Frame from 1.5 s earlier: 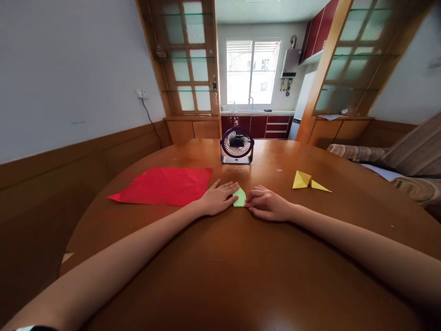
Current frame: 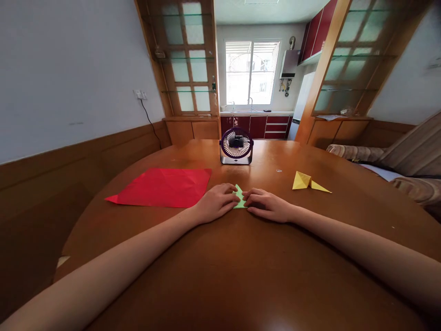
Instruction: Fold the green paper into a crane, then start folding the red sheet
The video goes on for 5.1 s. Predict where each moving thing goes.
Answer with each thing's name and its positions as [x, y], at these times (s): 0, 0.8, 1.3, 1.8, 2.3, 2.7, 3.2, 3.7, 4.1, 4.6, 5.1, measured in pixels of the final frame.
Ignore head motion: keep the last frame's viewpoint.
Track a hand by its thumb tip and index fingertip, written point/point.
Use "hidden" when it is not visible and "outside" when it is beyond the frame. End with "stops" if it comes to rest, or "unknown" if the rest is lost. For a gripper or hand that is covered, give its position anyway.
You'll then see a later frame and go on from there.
green origami paper: [240, 197] [243, 191] [246, 184] [250, 186] [254, 189] [250, 191] [246, 190] [246, 195] [247, 196] [245, 196] [244, 190]
left hand: [237, 203]/[241, 202] [237, 199]/[244, 195] [240, 200]/[246, 195] [243, 202]/[246, 196] [237, 199]/[246, 197] [232, 197]/[242, 194] [232, 196]/[241, 193] [237, 196]/[242, 197] [236, 195]/[240, 198] [243, 199]/[241, 200] [243, 193]/[243, 196]
right hand: [250, 211]/[246, 210] [249, 196]/[244, 200] [250, 195]/[244, 194] [249, 199]/[245, 198] [250, 198]/[244, 191] [253, 197]/[248, 186] [253, 196]/[252, 195] [253, 198]/[251, 196] [252, 199]/[250, 195] [257, 191]/[253, 187] [254, 195]/[250, 193]

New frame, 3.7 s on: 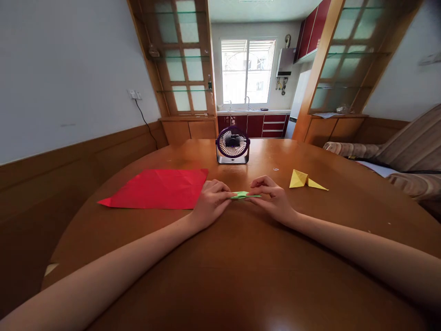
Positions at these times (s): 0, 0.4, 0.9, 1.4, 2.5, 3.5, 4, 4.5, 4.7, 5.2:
green origami paper: [242, 195] [243, 196] [241, 196] [240, 191] [241, 197] [238, 203] stops
left hand: [233, 196]/[238, 198] [232, 196]/[236, 198] [239, 199]/[237, 200] [238, 193]/[239, 196] [243, 200]/[238, 203] [236, 204]/[235, 206] [233, 207]/[237, 207] [227, 217]/[241, 213] [227, 219]/[240, 214] [230, 220]/[243, 214]
right hand: [249, 198]/[246, 196] [247, 199]/[246, 196] [252, 191]/[248, 187] [250, 196]/[246, 193] [251, 188]/[255, 197] [248, 200]/[240, 202] [251, 212]/[238, 207] stops

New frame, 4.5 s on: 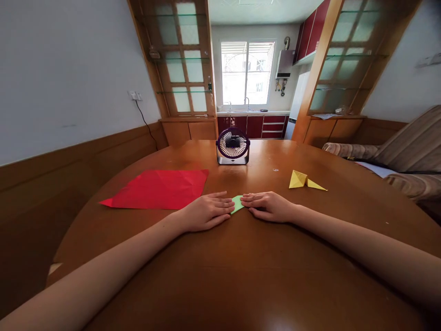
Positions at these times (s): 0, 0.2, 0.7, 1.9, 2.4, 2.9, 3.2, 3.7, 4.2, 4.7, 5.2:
green origami paper: [237, 203] [237, 203] [238, 203] [243, 200] [246, 198] [248, 197] [246, 202] [245, 197] [249, 184] [247, 191] [243, 194]
left hand: [228, 217]/[242, 212] [228, 218]/[241, 214] [230, 219]/[244, 214] [243, 226]/[248, 203] [252, 223]/[249, 202] [261, 222]/[254, 197] [259, 220]/[255, 196] [249, 204]/[246, 198] [244, 183]/[248, 183] [249, 189]/[249, 189] [247, 186]/[243, 189]
right hand: [252, 212]/[238, 207] [252, 213]/[238, 208] [252, 212]/[238, 206] [252, 197]/[246, 202] [254, 190]/[251, 192] [255, 190]/[252, 193] [255, 190]/[251, 193] [257, 189]/[252, 191] [258, 182]/[260, 191] [257, 186]/[256, 191] [257, 186]/[254, 188]

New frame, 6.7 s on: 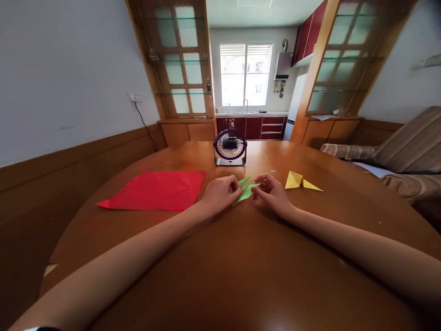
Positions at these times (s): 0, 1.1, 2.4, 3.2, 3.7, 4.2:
green origami paper: [245, 190] [233, 193] [236, 194] stops
left hand: [241, 188]/[236, 192] [229, 189]/[225, 173] [232, 198]/[236, 198] [232, 205]/[237, 202] [231, 204]/[237, 205] [231, 203]/[235, 205]
right hand: [252, 188]/[257, 183] [248, 194]/[242, 192] [246, 207]/[233, 200] stops

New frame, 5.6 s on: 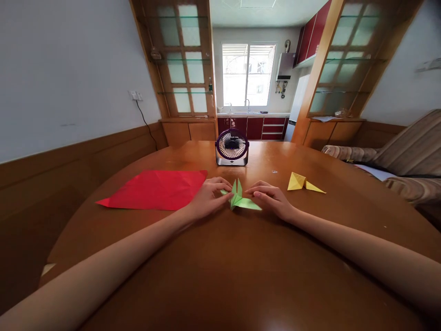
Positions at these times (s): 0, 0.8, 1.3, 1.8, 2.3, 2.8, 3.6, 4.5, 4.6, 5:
green origami paper: [238, 200] [240, 200] [240, 202] [242, 205] [244, 205] stops
left hand: [234, 194]/[235, 196] [235, 189]/[239, 194] [236, 194]/[238, 195] [237, 197]/[234, 199] [245, 196]/[241, 201] [240, 195]/[238, 204] [244, 199]/[240, 203] [242, 201]/[244, 201] [241, 200]/[244, 201] [239, 201]/[240, 203]
right hand: [254, 194]/[245, 196] [246, 197]/[244, 200] [245, 199]/[244, 201] stops

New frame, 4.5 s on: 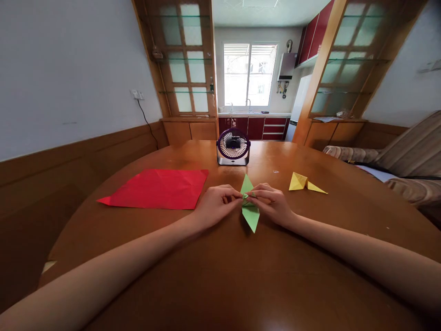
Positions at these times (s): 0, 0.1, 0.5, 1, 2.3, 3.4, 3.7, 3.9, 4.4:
green origami paper: [249, 205] [249, 204] [248, 205] [249, 206] [251, 205] [245, 196] [243, 192] [243, 192] [243, 185]
left hand: [243, 200]/[245, 201] [242, 200]/[245, 200] [241, 200]/[241, 202] [240, 197]/[240, 199] [241, 195]/[241, 198] [238, 202]/[235, 187] [231, 189]/[224, 182] [230, 190]/[227, 184] [224, 186]/[221, 183]
right hand: [249, 200]/[244, 198] [249, 200]/[245, 198] [248, 201]/[245, 199] [248, 202]/[245, 200] [257, 193]/[249, 197] [253, 189]/[256, 177] [253, 190]/[253, 182] [254, 187]/[254, 186] [259, 182]/[259, 181]

